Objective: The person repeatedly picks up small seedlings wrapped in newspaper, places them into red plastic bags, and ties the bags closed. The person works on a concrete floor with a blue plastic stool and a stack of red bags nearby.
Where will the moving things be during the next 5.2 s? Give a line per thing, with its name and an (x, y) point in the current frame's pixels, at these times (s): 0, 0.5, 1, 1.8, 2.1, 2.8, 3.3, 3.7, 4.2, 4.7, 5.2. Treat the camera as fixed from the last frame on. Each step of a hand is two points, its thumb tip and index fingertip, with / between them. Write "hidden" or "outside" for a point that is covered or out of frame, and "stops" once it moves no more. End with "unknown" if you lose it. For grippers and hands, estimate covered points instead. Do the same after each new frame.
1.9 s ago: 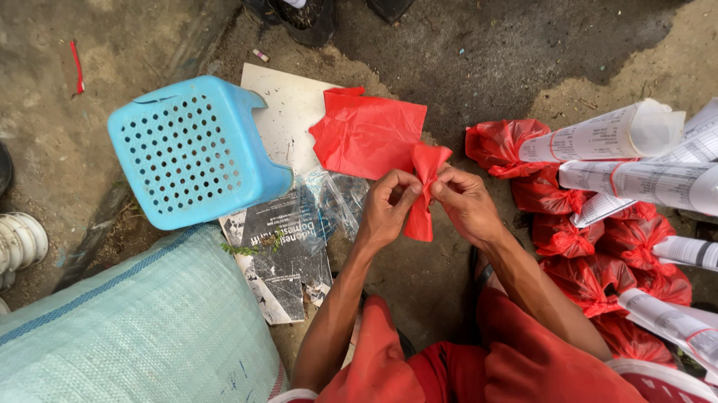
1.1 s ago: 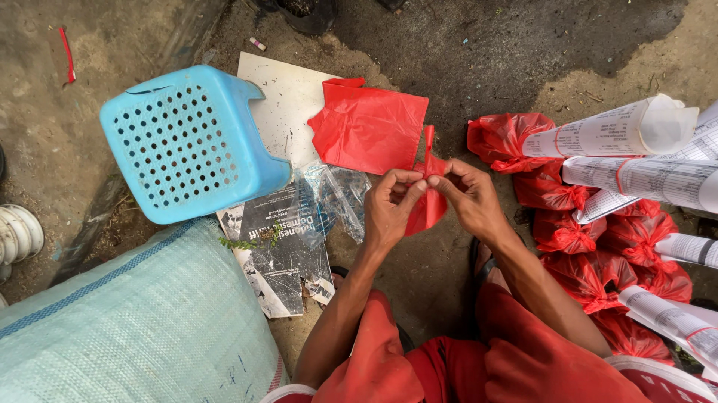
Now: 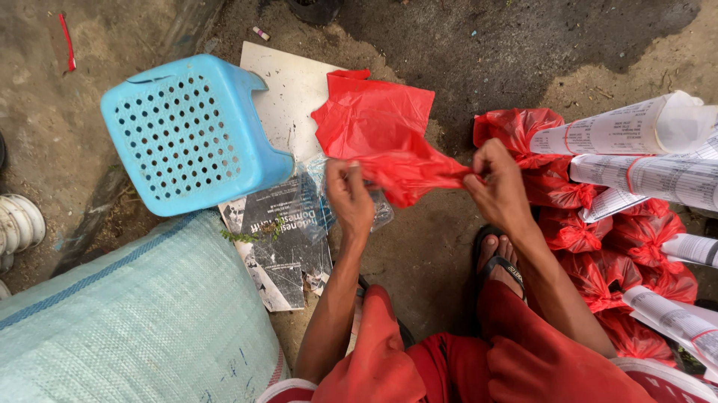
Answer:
red plastic bag: (406, 174) (420, 170) (389, 160) (407, 156) (379, 165) (397, 165) (394, 158) (396, 160) (394, 147) (400, 150) (402, 162)
paper-wrapped seedling: hidden hidden hidden (475, 47) (451, 96) (383, 113) (377, 101) (384, 110) (374, 90) (413, 79) (420, 85)
left hand: (355, 164)/(360, 173) (390, 175)/(380, 154) (356, 149)/(339, 140) (366, 165)/(372, 144) (362, 158)/(368, 115) (367, 160)/(328, 138) (352, 140)/(330, 125) (382, 174)/(371, 177) (408, 163)/(401, 156) (389, 148)/(386, 130) (405, 166)/(384, 109)
right hand: (466, 178)/(482, 170) (451, 165)/(445, 167) (433, 149)/(442, 117) (475, 89)/(462, 91) (461, 147)/(448, 152) (438, 137)/(458, 119) (453, 113)/(459, 127) (438, 164)/(442, 144) (424, 156)/(414, 150) (412, 166)/(401, 160) (404, 164)/(399, 157)

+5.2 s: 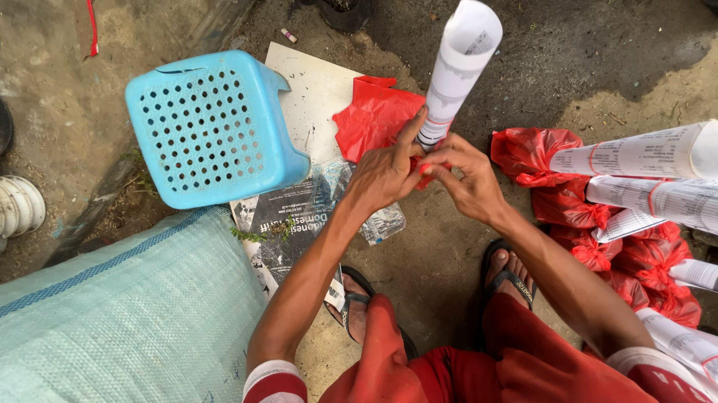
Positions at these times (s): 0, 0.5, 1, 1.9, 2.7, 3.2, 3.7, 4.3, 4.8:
red plastic bag: (424, 168) (423, 155) (418, 158) (427, 152) (426, 147) (416, 149) (419, 151) (441, 157) (520, 208)
paper-wrapped seedling: (449, 92) (434, 93) (432, 100) (419, 100) (442, 109) (432, 125) (426, 120) (441, 118) (601, 205)
left hand: (424, 172)/(411, 113) (416, 164)/(401, 138) (431, 187)/(412, 167) (409, 160)/(404, 167) (419, 167)/(415, 153) (417, 167)/(401, 160) (416, 171)/(415, 164) (436, 182)/(424, 122) (524, 237)/(527, 184)
right hand: (426, 170)/(422, 163) (425, 160)/(426, 157) (432, 158)/(427, 169) (451, 140)/(453, 146) (438, 172)/(430, 164) (437, 169)/(425, 161) (435, 160)/(436, 154) (447, 219)/(456, 213) (388, 160)/(390, 158)

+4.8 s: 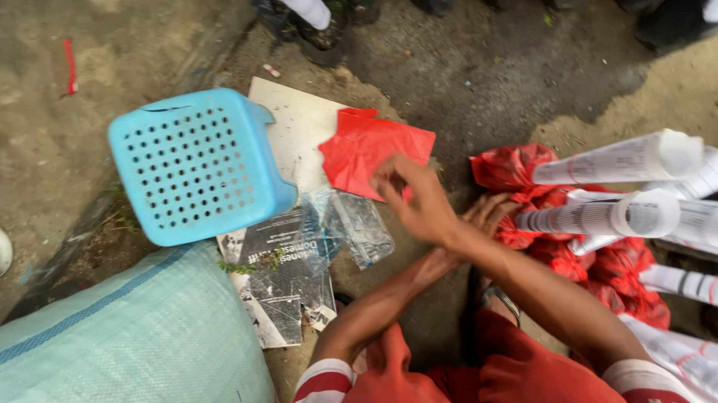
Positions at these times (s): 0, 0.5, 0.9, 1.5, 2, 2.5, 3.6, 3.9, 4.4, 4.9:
red plastic bag: (514, 227) (499, 227) stops
red plastic bag: (368, 149) (372, 152) (396, 174) (454, 184) (430, 184) (408, 205) (400, 187) (397, 187) (402, 185) (398, 169)
paper-wrapped seedling with red-veined leaf: (316, 20) (316, 20) (316, 20) (316, 20) (316, 20) (316, 20) (316, 20) (316, 20) (316, 20) (399, 31)
left hand: (515, 252)/(513, 202) (388, 202)/(384, 200) (385, 181)/(337, 167) (351, 156)/(313, 142) (392, 192)/(353, 144) (413, 200)/(379, 174) (344, 186)/(344, 168) (355, 189)/(342, 172) (367, 194)/(376, 196) (362, 188)/(360, 161)
right hand: (384, 188)/(386, 185) (382, 165)/(379, 152) (408, 157)/(411, 169) (500, 148)/(489, 168) (474, 165)/(481, 189) (411, 207)/(418, 196) (447, 167)/(440, 158) (429, 170)/(439, 164) (336, 27)/(349, 48) (417, 61)/(407, 76)

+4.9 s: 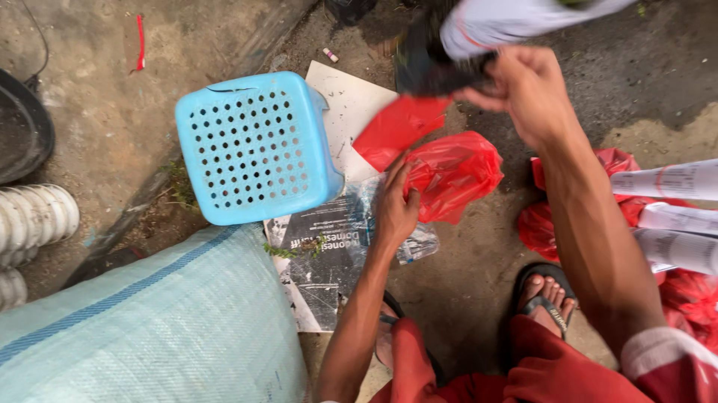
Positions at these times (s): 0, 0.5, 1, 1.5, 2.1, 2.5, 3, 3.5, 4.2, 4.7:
red plastic bag: (452, 175) (379, 137) (450, 206) (450, 202) (444, 203) (449, 181) (458, 201) (476, 184) (469, 174) (470, 167)
paper-wrapped seedling with red-veined leaf: (488, 31) (449, 156) (552, 120) (500, 117) (427, 149) (415, 149) (437, 146) (445, 144) (435, 136) (445, 145)
left hand: (411, 191)/(412, 163) (379, 171)/(366, 154) (418, 196)/(423, 157) (430, 202)/(421, 161) (416, 193)/(399, 170) (399, 192)/(368, 179) (416, 208)/(409, 204) (465, 198)/(477, 187) (457, 190)/(455, 163) (448, 195)/(445, 188)
right hand: (495, 63)/(481, 79) (543, 126)/(530, 142) (537, 165)/(524, 166) (488, 179)/(483, 187) (472, 173)/(477, 178) (491, 147)/(494, 156) (497, 211)/(496, 202) (488, 200)/(498, 191) (468, 190)/(465, 186) (455, 199)/(458, 201)

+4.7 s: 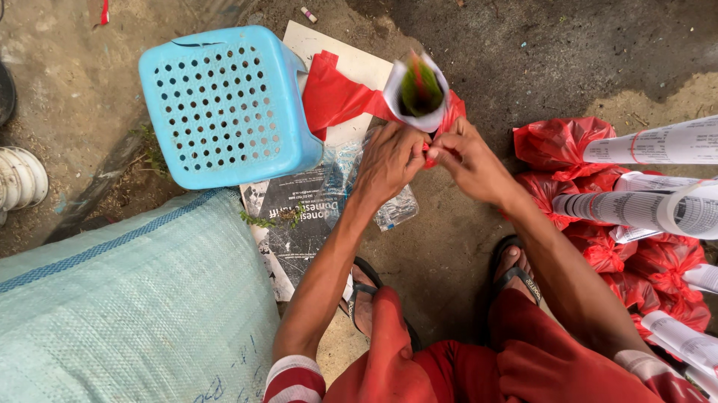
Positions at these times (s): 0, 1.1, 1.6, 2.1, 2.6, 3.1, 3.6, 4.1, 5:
red plastic bag: (447, 121) (444, 117) (444, 121) (442, 115) (443, 110) (444, 116) (442, 123) (473, 119) (522, 121)
paper-wrapped seedling with red-veined leaf: (420, 95) (420, 84) (429, 83) (411, 92) (403, 96) (412, 89) (430, 76) (462, 67) (577, 85)
red plastic bag: (334, 95) (334, 95) (334, 95) (334, 95) (334, 95) (334, 95) (334, 95) (334, 95) (372, 110)
left hand: (425, 151)/(421, 143) (428, 144)/(430, 137) (424, 139)/(418, 129) (433, 144)/(414, 146) (425, 146)/(408, 155) (427, 148)/(422, 137) (420, 139)/(414, 140) (463, 145)/(444, 92) (392, 147)/(360, 130)
right hand: (430, 153)/(434, 157) (462, 124)/(471, 125) (450, 150)/(443, 145) (444, 139)/(447, 132) (442, 145)/(434, 136) (437, 130)/(433, 143) (462, 100)/(477, 103) (428, 168)/(439, 166) (413, 108)/(415, 98)

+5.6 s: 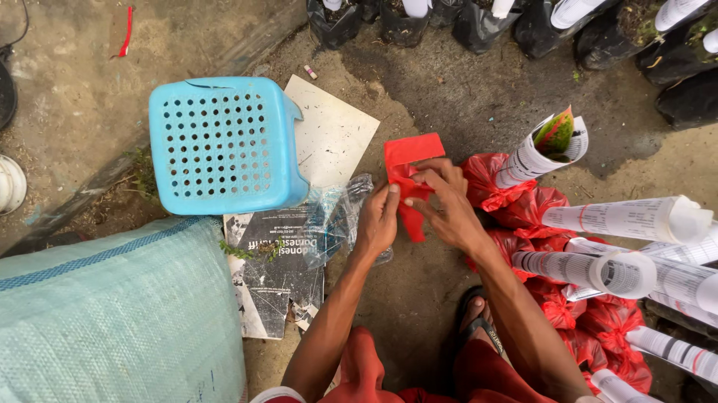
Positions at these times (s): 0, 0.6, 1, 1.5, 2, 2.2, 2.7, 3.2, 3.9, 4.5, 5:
red plastic bag: (411, 174) (408, 211) (397, 198) (289, 136) (342, 143) stops
red plastic bag: (413, 181) (416, 204) (412, 187) (414, 184) (415, 186) (414, 196) (359, 177) (352, 159) (341, 175) (302, 198) (386, 224)
left hand: (394, 186)/(409, 188) (408, 205)/(403, 205) (379, 186)/(381, 182) (269, 139)/(262, 122) (406, 184)/(396, 169) (409, 191)/(408, 185) (368, 158)/(354, 177) (320, 135)/(306, 145) (267, 155)/(271, 138) (291, 202)/(287, 191) (337, 219)/(335, 193)
right hand: (406, 206)/(408, 182) (414, 199)/(416, 203) (443, 180)/(448, 183) (449, 180)/(452, 182) (428, 206)/(427, 198) (443, 208)/(440, 192) (442, 180)/(438, 173) (437, 181)/(439, 179) (416, 195)/(419, 199) (367, 180)/(372, 145) (456, 216)/(456, 210)

